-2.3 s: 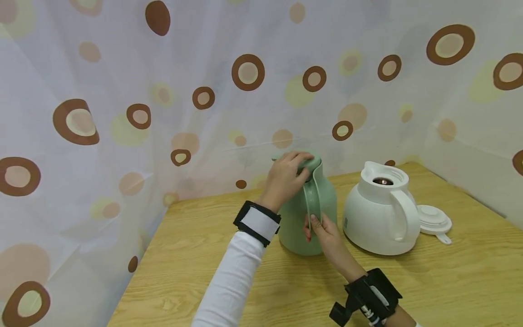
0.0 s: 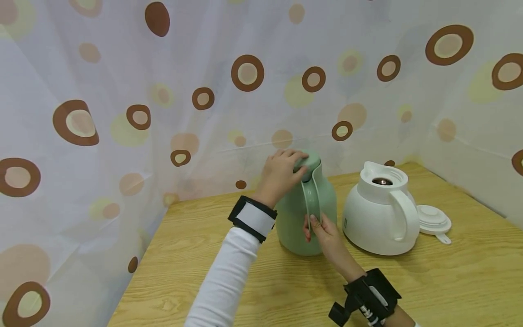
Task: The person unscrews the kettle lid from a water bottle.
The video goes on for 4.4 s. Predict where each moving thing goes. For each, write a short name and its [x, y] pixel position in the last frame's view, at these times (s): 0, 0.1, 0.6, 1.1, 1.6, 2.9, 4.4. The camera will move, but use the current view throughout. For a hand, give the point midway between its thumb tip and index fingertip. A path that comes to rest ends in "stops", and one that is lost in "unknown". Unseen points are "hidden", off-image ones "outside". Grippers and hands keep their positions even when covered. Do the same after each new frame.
green kettle lid with gray stopper: [305, 162] [305, 161] [303, 161] [302, 161] [303, 160] [306, 161] [285, 142]
left hand: [312, 161] [313, 161] [297, 153] [296, 163] [301, 164] [313, 162] [285, 129]

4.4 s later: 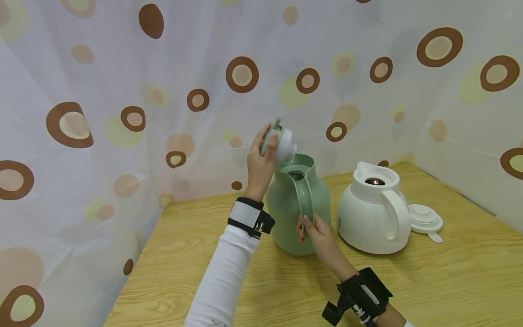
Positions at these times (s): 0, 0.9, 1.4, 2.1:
green kettle lid with gray stopper: [279, 144] [239, 198] [242, 224] [247, 236]
left hand: [278, 131] [234, 196] [235, 221] [240, 227]

